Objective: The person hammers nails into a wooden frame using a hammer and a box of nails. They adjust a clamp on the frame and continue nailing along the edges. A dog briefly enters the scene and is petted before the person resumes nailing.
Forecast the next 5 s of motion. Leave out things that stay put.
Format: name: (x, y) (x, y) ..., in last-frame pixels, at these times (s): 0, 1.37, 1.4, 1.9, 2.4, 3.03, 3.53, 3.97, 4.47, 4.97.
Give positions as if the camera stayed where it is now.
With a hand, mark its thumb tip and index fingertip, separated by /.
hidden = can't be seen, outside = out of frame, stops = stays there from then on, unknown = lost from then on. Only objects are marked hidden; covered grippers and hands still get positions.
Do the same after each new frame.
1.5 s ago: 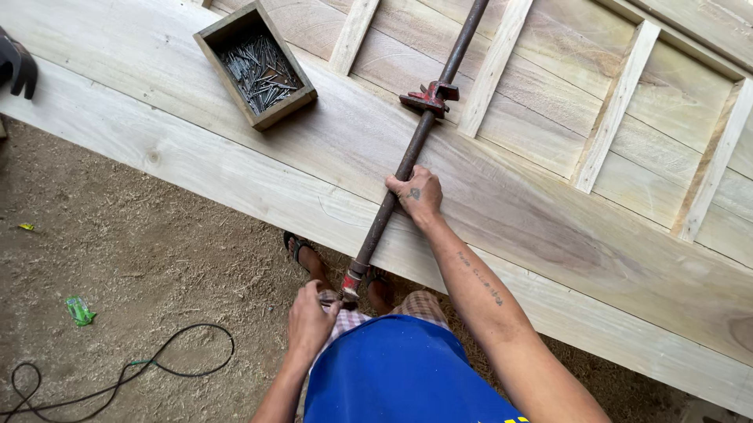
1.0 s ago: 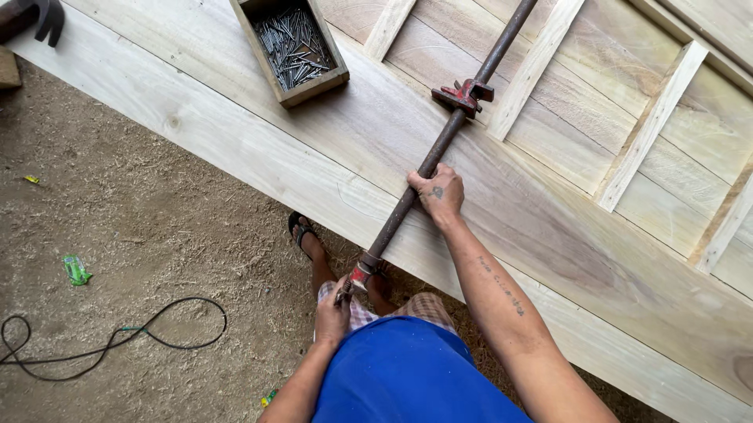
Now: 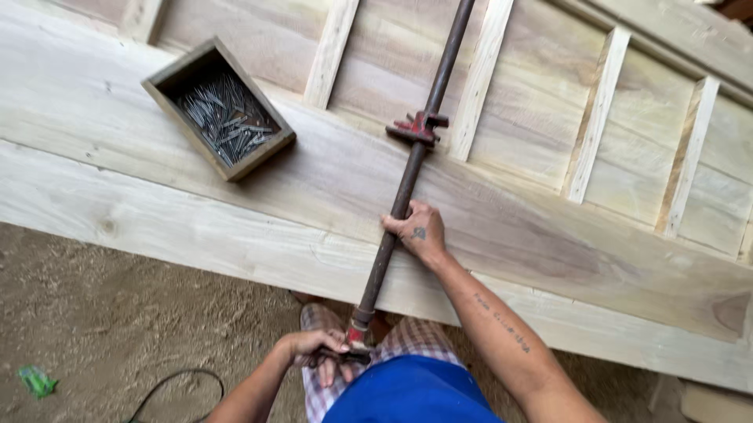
wooden box of nails: (219, 110) (219, 110) (219, 110) (219, 110) (219, 110) (225, 110) (225, 117) (206, 104) (241, 131) (514, 227)
left hand: (344, 347)/(354, 356) (299, 330)/(309, 314) (288, 323)/(305, 309) (326, 293)/(359, 296) (282, 306)/(286, 298) outside outside (15, 125)/(13, 121) unknown
right hand: (384, 213)/(401, 217) (401, 320)/(399, 333) (396, 328)/(392, 342) (384, 322)/(373, 322) (409, 340)/(411, 338) (197, 115)/(222, 98) (207, 118)/(217, 118) (246, 124)/(249, 122) (293, 153)/(291, 156) (526, 261)/(527, 260)

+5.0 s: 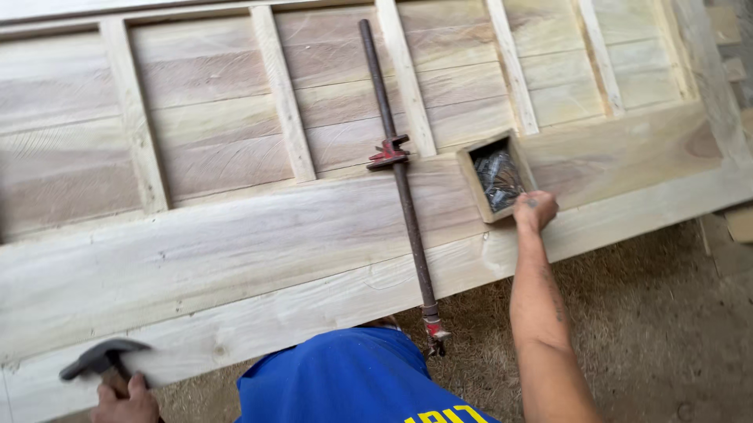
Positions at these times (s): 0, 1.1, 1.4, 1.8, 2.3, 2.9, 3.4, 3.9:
claw hammer with wooden handle: (115, 378) (178, 405) (199, 372) (202, 341) (209, 312) (232, 331) (193, 315) (213, 346)
steel nail: hidden (286, 283) (256, 285) (248, 291) (248, 293) hidden hidden hidden
left hand: (147, 379)/(131, 386) (177, 402)/(181, 399) (201, 362)/(196, 357) (203, 337)/(190, 321) (211, 320)/(195, 297) (240, 323)/(226, 317) (209, 321)/(193, 315) (230, 334)/(211, 332)
right hand: (522, 196)/(523, 195) (291, 287)/(286, 279) (258, 288)/(255, 284) (247, 292)/(247, 290) (247, 293)/(248, 289) (494, 178)/(497, 172) (483, 167)/(485, 165) (501, 145)/(509, 132)

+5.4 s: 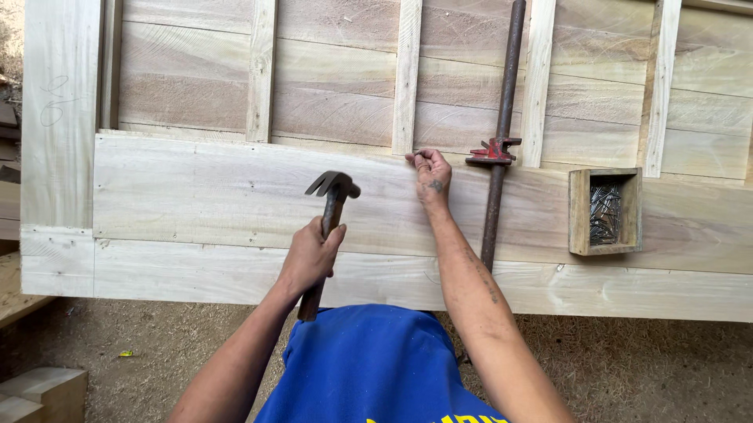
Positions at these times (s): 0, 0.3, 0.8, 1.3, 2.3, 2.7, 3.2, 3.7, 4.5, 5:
claw hammer with wooden handle: (327, 229) (369, 172) (397, 142) (379, 154) (389, 170) (374, 193) (378, 209) (386, 219) (381, 245) (357, 273)
steel nail: hidden hidden hidden hidden (469, 243) (440, 207) (409, 205) (406, 215) hidden hidden
steel nail: hidden hidden hidden hidden hidden hidden hidden hidden (445, 224) (406, 245)
left hand: (344, 227)/(334, 241) (385, 170)/(369, 182) (402, 156)/(388, 156) (401, 163)/(385, 147) (394, 191)/(385, 179) (378, 208)/(365, 206) (387, 222)/(368, 180) (394, 234)/(384, 189) (382, 251)/(375, 239) (364, 279)/(352, 281)
right hand: (417, 154)/(415, 152) (408, 155)/(405, 151) (408, 160)/(406, 156) (441, 223)/(437, 216) (468, 243)/(459, 244) (435, 208)/(433, 202) (404, 203)/(405, 198) (429, 199)/(424, 196) (442, 224)/(441, 216) (406, 244)/(406, 242)

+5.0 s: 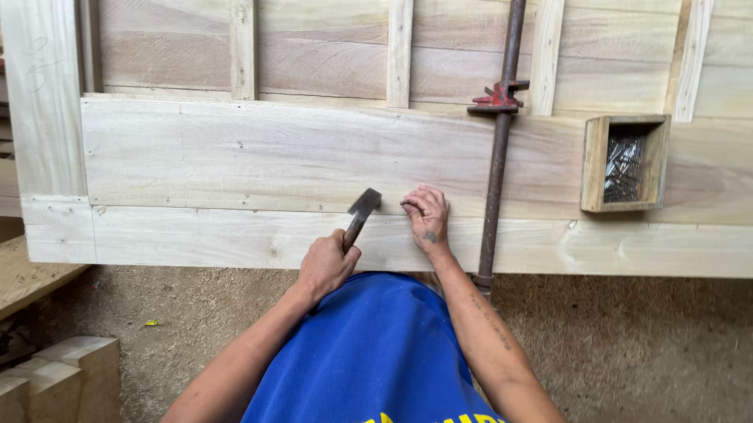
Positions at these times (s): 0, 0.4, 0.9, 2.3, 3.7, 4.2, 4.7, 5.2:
claw hammer with wooden handle: (351, 233) (379, 221) (374, 227) (394, 228) (476, 234) (490, 217) (485, 248) (487, 261)
steel nail: hidden hidden hidden (642, 199) (496, 220) (498, 214) (506, 222) (515, 230)
left hand: (357, 238)/(347, 241) (383, 235)/(374, 202) (383, 238)/(376, 220) (404, 251)/(392, 249) (482, 256)/(466, 204) (492, 245)/(478, 197) (494, 248)/(478, 225) (500, 267)/(484, 260)
right hand: (403, 203)/(403, 201) (399, 205)/(402, 202) (581, 180)/(585, 168) (649, 189)/(647, 190) (484, 213)/(487, 209) (484, 210)/(486, 208) (553, 196)/(552, 184) (587, 170)/(579, 162)

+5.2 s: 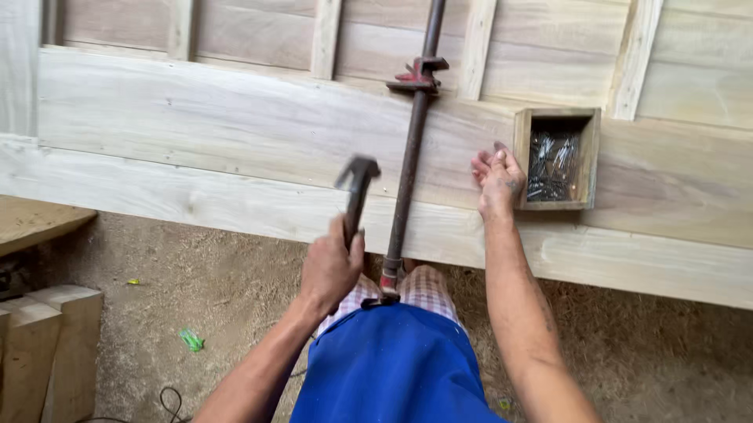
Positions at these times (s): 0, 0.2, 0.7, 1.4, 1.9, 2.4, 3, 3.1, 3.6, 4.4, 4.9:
claw hammer with wooden handle: (352, 217) (356, 207) (358, 234) (403, 200) (487, 74) (482, 101) (480, 74) (469, 105) (465, 127) (446, 175) (475, 149)
steel nail: hidden hidden hidden (500, 85) (494, 70) (527, 57) (512, 82) (512, 82) hidden hidden hidden
steel nail: hidden hidden hidden hidden hidden hidden hidden hidden (619, 156) (479, 134) (476, 134)
left hand: (361, 225)/(351, 216) (366, 221)/(354, 219) (361, 243)/(354, 236) (417, 210)/(411, 221) (493, 99)/(475, 51) (492, 108)/(475, 88) (499, 105)/(476, 91) (491, 114)/(467, 104) (475, 134)/(460, 129) (462, 184)/(450, 191) (483, 159)/(469, 133)
right hand: (502, 150)/(498, 142) (533, 140)/(525, 138) (535, 146)/(534, 146) (485, 97)/(485, 92) (478, 95)/(479, 89) (497, 81)/(501, 62) (605, 159)/(610, 145) (603, 159)/(605, 152) (625, 157)/(629, 150) (480, 139)/(479, 134) (473, 141)/(473, 137)

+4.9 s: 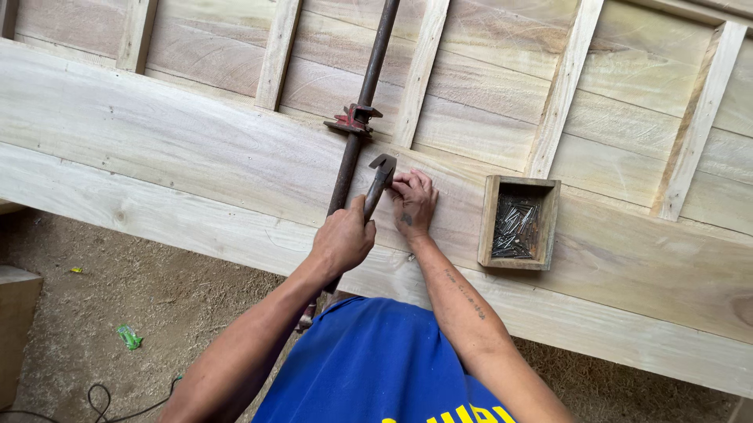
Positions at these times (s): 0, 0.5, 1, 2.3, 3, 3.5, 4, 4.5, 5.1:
claw hammer with wooden handle: (368, 206) (358, 198) (365, 201) (355, 257) (347, 252) (348, 276) (350, 281) (369, 250) (373, 250)
wooden box of nails: (519, 222) (519, 222) (519, 222) (519, 222) (519, 222) (553, 228) (638, 249) (647, 259) (553, 221)
left hand: (374, 216)/(366, 190) (372, 216)/(359, 196) (376, 224)/(368, 205) (359, 272)/(349, 249) (364, 271)/(356, 261) (357, 297)/(346, 290) (362, 297)/(353, 289) (374, 272)/(359, 261) (316, 317)/(271, 324)
right hand: (388, 189)/(388, 186) (507, 209)/(513, 207) (510, 212)/(512, 212) (375, 234)/(375, 230) (520, 213)/(526, 202) (546, 232)/(557, 225) (656, 247)/(653, 241) (647, 248)/(652, 244) (539, 209)/(538, 199)

